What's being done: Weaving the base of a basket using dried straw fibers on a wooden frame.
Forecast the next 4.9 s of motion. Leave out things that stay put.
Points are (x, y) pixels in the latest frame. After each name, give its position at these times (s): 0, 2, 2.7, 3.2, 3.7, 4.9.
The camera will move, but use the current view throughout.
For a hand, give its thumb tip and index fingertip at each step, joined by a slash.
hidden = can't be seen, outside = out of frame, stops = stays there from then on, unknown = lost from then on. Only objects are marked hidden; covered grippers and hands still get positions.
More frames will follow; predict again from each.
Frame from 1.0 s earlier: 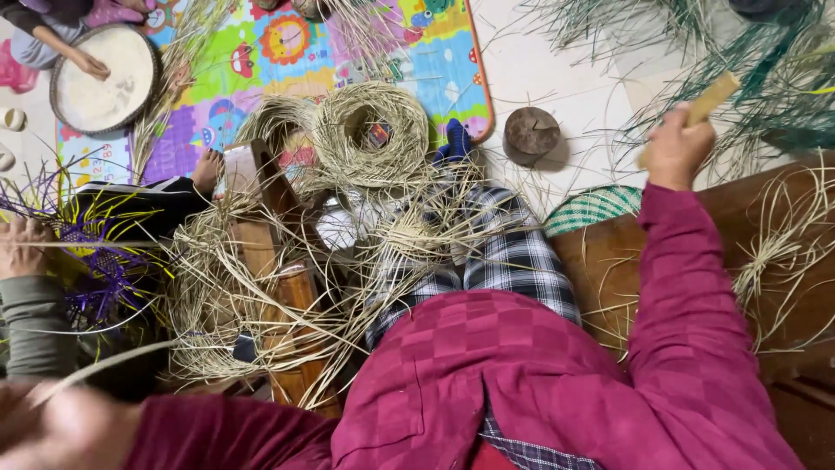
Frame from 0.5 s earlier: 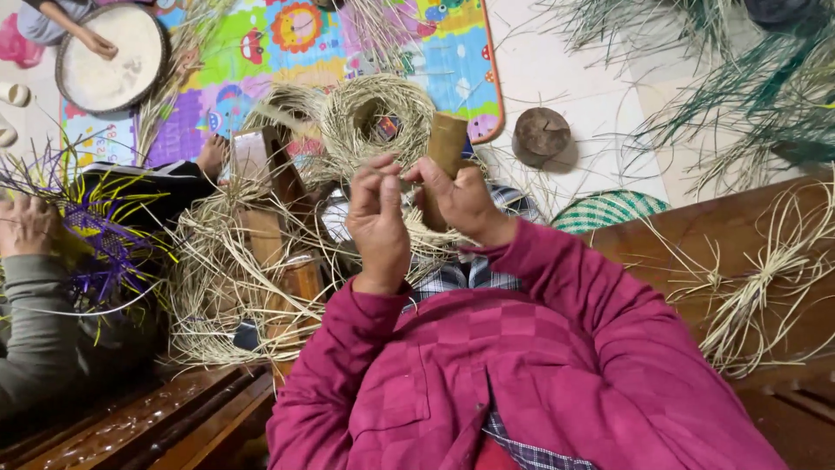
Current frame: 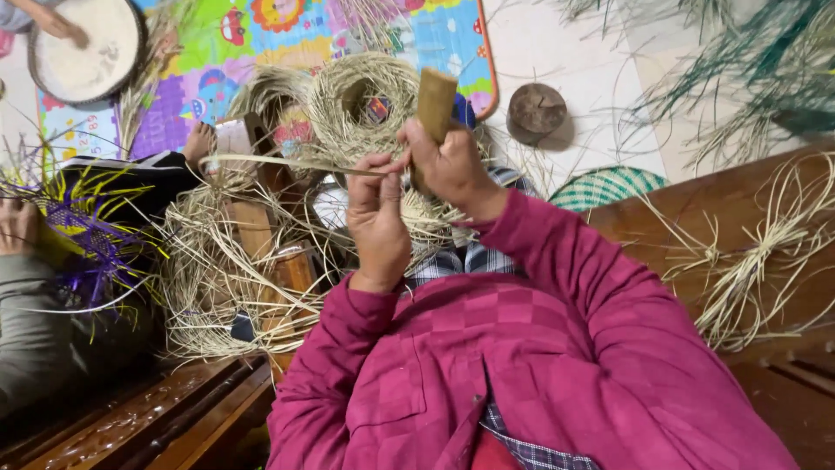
flat bamboo scraper stick: (429, 124) hidden hidden hidden hidden (650, 298)
long single straw strand: (307, 163) (179, 343) (305, 193) (256, 234) (289, 213) hidden
left hand: (395, 174)/(401, 166) (169, 212)/(188, 221) (128, 161)/(134, 143) unknown
right hand: (405, 119)/(396, 143) (511, 115)/(497, 126) (388, 202)/(383, 214) (430, 194)/(420, 205) (512, 159)/(504, 164) (665, 284)/(683, 285)

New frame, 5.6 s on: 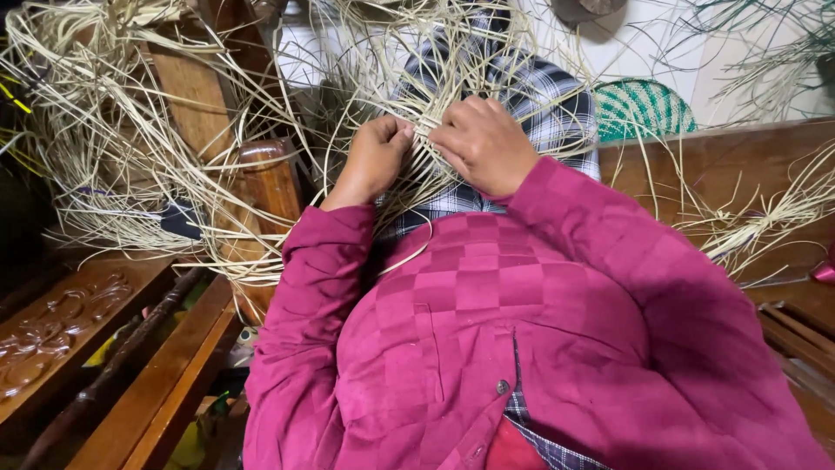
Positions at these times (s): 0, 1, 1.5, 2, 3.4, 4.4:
small woven straw basket base with loose ends: (428, 128) (438, 131) (449, 119) (450, 124) (440, 130) (449, 133)
left hand: (413, 134)/(418, 140) (416, 126)/(419, 134) (407, 140)/(408, 137) (410, 148)/(406, 154) (404, 147)/(401, 152) (410, 133)/(410, 143)
right hand: (436, 143)/(432, 135) (441, 141)/(451, 133) (440, 128)/(451, 135) (439, 117)/(445, 128) (438, 127)/(440, 136) (471, 148)/(460, 141)

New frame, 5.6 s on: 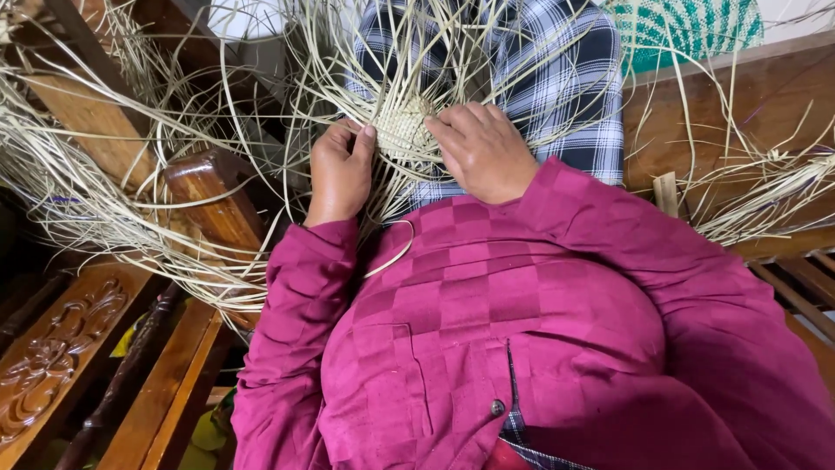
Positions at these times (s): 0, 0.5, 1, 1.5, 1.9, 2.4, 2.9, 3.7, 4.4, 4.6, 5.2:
right hand: (443, 143)/(429, 125) (438, 152)/(425, 127) (445, 148)/(429, 123) (452, 139)/(430, 120) (452, 115)/(441, 80) (455, 114)/(432, 97) (450, 125)/(425, 115) (429, 125)/(406, 120) (427, 136)/(402, 114) (427, 138)/(399, 115) (426, 143)/(395, 119)

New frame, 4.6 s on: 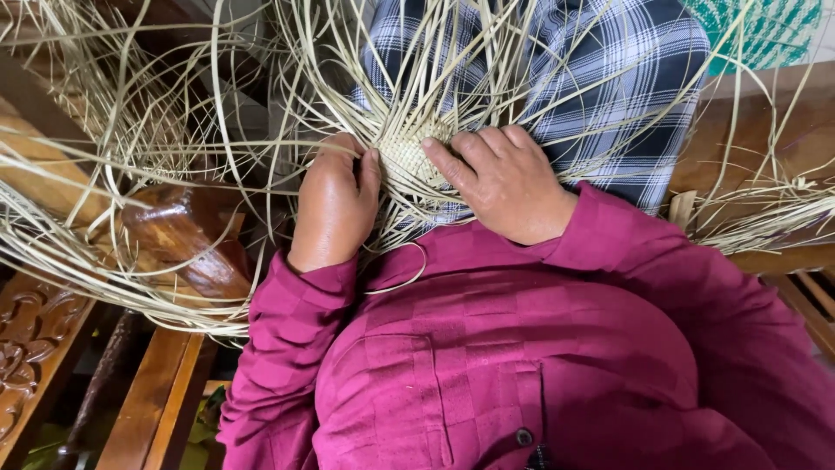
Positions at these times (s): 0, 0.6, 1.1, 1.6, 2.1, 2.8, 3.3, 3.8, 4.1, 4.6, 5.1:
small woven straw basket base with loose ends: (412, 154) (408, 157) (407, 158) (406, 161) (404, 162) (403, 164) (405, 165) (405, 160) (404, 164) (411, 166) (414, 178)
left hand: (368, 152)/(366, 162) (372, 154)/(366, 163) (375, 157)/(368, 168) (376, 158)/(367, 173) (373, 156)/(367, 166) (366, 154)/(369, 166) (366, 153)/(367, 167) (343, 135)/(363, 158) (353, 163)/(365, 163) (362, 159)/(372, 157) (365, 175)/(371, 165)
right hand: (455, 170)/(424, 140) (451, 172)/(418, 143) (451, 167)/(406, 137) (451, 166)/(401, 135) (450, 166)/(394, 136) (445, 162)/(383, 138) (441, 160)/(377, 141) (456, 195)/(425, 172) (463, 204)/(434, 181) (482, 199)/(453, 181) (498, 232)/(478, 214)

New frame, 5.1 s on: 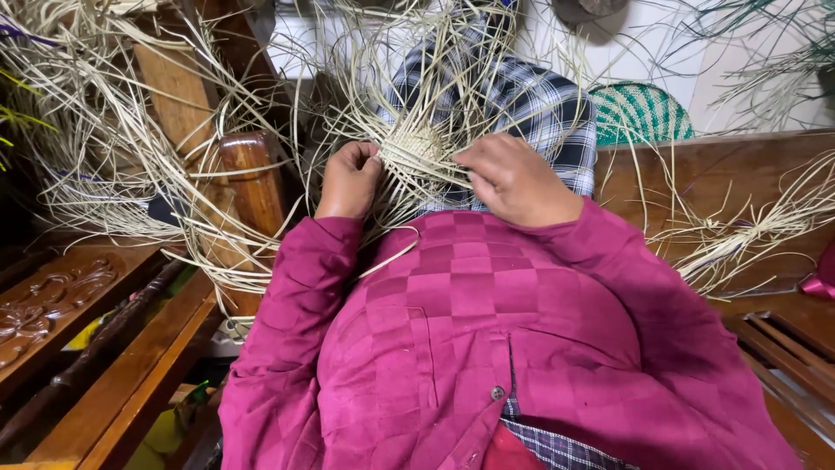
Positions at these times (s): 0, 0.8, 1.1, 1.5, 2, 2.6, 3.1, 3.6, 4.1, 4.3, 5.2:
left hand: (378, 160)/(383, 156) (383, 165)/(389, 161) (380, 166)/(387, 162) (383, 169)/(390, 167) (382, 166)/(388, 164) (385, 159)/(389, 159) (388, 158)/(391, 165) (384, 152)/(393, 164) (385, 166)/(389, 164) (384, 171)/(384, 164) (386, 172)/(389, 172)
right hand: (472, 171)/(457, 161) (426, 172)/(421, 157) (420, 180)/(414, 169) (418, 181)/(422, 172) (423, 181)/(430, 178) (424, 184)/(431, 183) (428, 187)/(431, 189) (426, 189)/(429, 188) (430, 184)/(430, 185) (429, 173)/(429, 167) (423, 164)/(418, 165)

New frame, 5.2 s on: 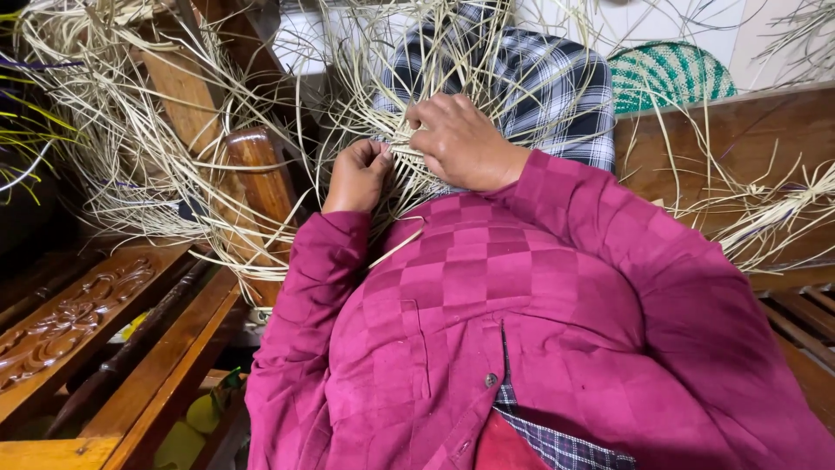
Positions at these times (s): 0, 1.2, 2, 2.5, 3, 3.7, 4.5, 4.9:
right hand: (425, 147)/(421, 148) (400, 177)/(408, 173) (418, 181)/(417, 179) (418, 194)/(410, 185) (420, 185)/(390, 175) (403, 164)/(401, 152) (401, 161)/(401, 155) (403, 161)/(407, 152)

